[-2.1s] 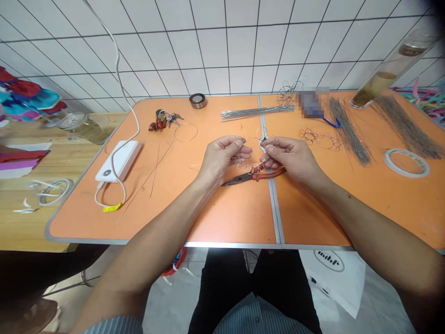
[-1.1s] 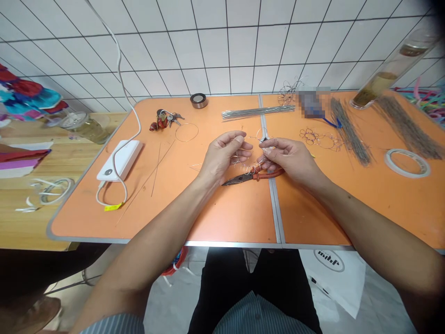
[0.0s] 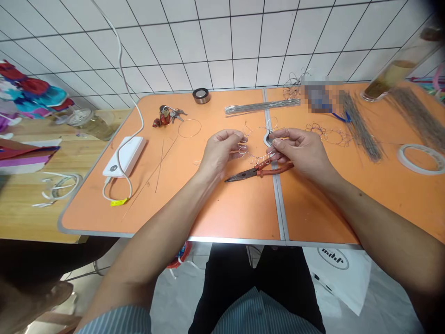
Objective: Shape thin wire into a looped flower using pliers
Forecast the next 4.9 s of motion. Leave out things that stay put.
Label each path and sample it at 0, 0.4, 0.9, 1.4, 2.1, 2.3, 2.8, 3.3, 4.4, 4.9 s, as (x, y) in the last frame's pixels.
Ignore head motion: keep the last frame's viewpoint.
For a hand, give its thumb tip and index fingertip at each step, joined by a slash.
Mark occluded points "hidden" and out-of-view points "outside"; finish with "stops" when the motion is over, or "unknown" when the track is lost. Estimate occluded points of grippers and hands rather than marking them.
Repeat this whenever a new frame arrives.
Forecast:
looped thin wire flower: (259, 147) (261, 141) (262, 139) (263, 138) (263, 137) (264, 136) (264, 135) (261, 135) (257, 132) (258, 131)
left hand: (247, 132)/(242, 138) (249, 134)/(243, 140) (254, 137)/(246, 144) (260, 143)/(251, 151) (263, 148)/(254, 155) (264, 149)/(255, 155) (269, 152)/(261, 156) (269, 148)/(262, 156) (264, 144)/(257, 151) (264, 145)/(258, 152)
right hand: (268, 140)/(270, 138) (271, 135)/(274, 134) (274, 132)/(278, 131) (277, 130)/(281, 128) (277, 130)/(280, 128) (277, 129)/(281, 128) (278, 128)/(281, 128) (276, 130)/(278, 127) (273, 137)/(280, 124) (282, 127)/(286, 120)

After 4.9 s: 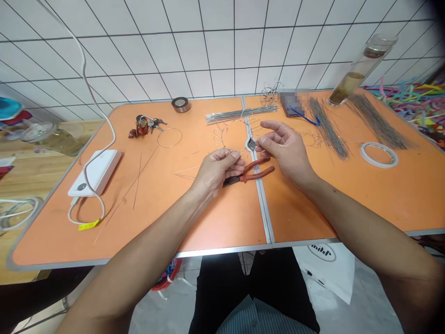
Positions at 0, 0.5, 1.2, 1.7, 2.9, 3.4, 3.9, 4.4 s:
looped thin wire flower: (236, 138) (240, 139) (239, 139) (240, 139) (246, 150) (242, 164) (243, 167) (243, 167)
left hand: (243, 151)/(238, 158) (246, 155)/(242, 162) (244, 153)/(238, 160) (246, 155)/(240, 162) (251, 161)/(244, 170) (238, 147)/(233, 151) (243, 151)/(237, 156) (243, 151)/(236, 157)
right hand: (257, 134)/(262, 127) (259, 140)/(259, 131) (262, 133)/(259, 130) (261, 132)/(261, 129) (257, 133)/(263, 138) (251, 142)/(257, 148) (248, 143)/(253, 152) (249, 141)/(254, 152)

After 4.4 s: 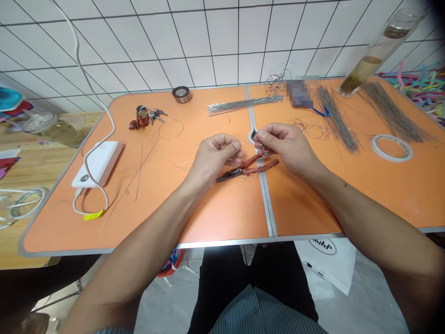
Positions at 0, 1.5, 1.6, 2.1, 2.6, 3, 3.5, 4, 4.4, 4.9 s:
left hand: (246, 143)/(239, 149) (245, 139)/(244, 149) (245, 138)/(243, 148) (246, 143)/(242, 146) (249, 153)/(244, 157) (251, 153)/(242, 158) (250, 153)/(242, 160) (248, 151)/(243, 156) (248, 153)/(244, 157) (246, 155)/(243, 159)
right hand: (253, 132)/(259, 143) (248, 143)/(257, 148) (248, 142)/(257, 148) (248, 139)/(259, 145) (247, 148)/(252, 149) (248, 153)/(252, 154) (244, 155)/(250, 154) (249, 147)/(254, 147) (247, 150)/(251, 152) (247, 153)/(249, 149)

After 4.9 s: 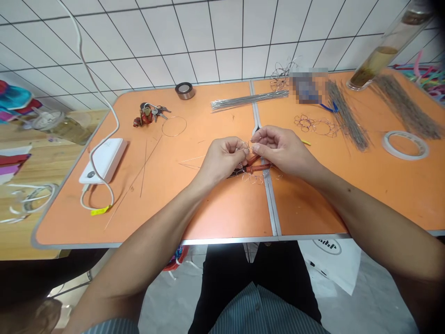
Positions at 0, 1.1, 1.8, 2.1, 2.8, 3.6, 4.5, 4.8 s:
left hand: (250, 152)/(247, 156) (252, 151)/(250, 154) (253, 148)/(249, 155) (253, 149)/(247, 148) (254, 149)/(249, 147) (252, 152)/(249, 157) (251, 149)/(248, 154) (252, 150)/(247, 149)
right hand: (251, 150)/(253, 147) (253, 146)/(256, 147) (250, 147)/(255, 150) (256, 139)/(261, 142) (253, 140)/(261, 145) (251, 149)/(255, 149) (254, 146)/(257, 148) (256, 140)/(261, 143)

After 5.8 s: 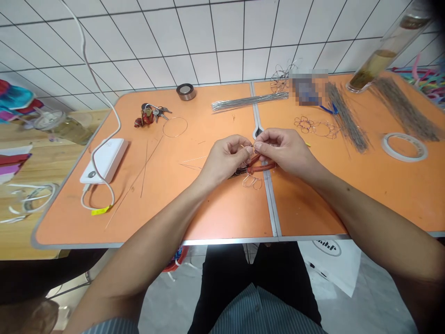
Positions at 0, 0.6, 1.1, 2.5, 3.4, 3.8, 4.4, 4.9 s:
looped thin wire flower: (252, 165) (252, 165) (252, 162) (255, 160) (257, 158) (257, 156) stops
right hand: (252, 148)/(257, 149) (251, 151)/(256, 152) (255, 147)/(259, 149) (255, 148)/(259, 150) (255, 145)/(260, 147) (255, 143)/(261, 145) (255, 142)/(261, 144) (254, 137)/(263, 142)

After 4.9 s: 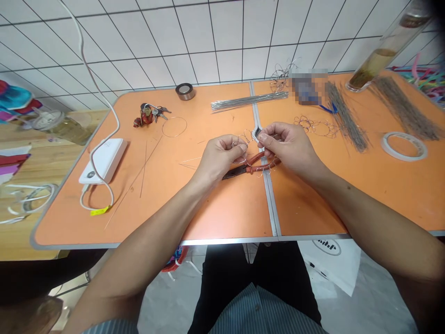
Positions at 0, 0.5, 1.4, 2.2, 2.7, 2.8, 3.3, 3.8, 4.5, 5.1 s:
left hand: (250, 147)/(245, 151) (250, 146)/(241, 152) (255, 146)/(247, 152) (249, 144)/(246, 148) (254, 145)/(248, 151) (254, 145)/(247, 151) (253, 146)/(249, 152) (250, 141)/(246, 141) (250, 142)/(246, 146) (246, 144)/(243, 146)
right hand: (253, 137)/(262, 142) (252, 137)/(261, 141) (251, 146)/(256, 149) (255, 144)/(259, 145) (251, 147)/(257, 148) (250, 147)/(257, 148) (251, 148)/(255, 148) (253, 142)/(260, 143) (256, 141)/(262, 143) (257, 141)/(263, 144)

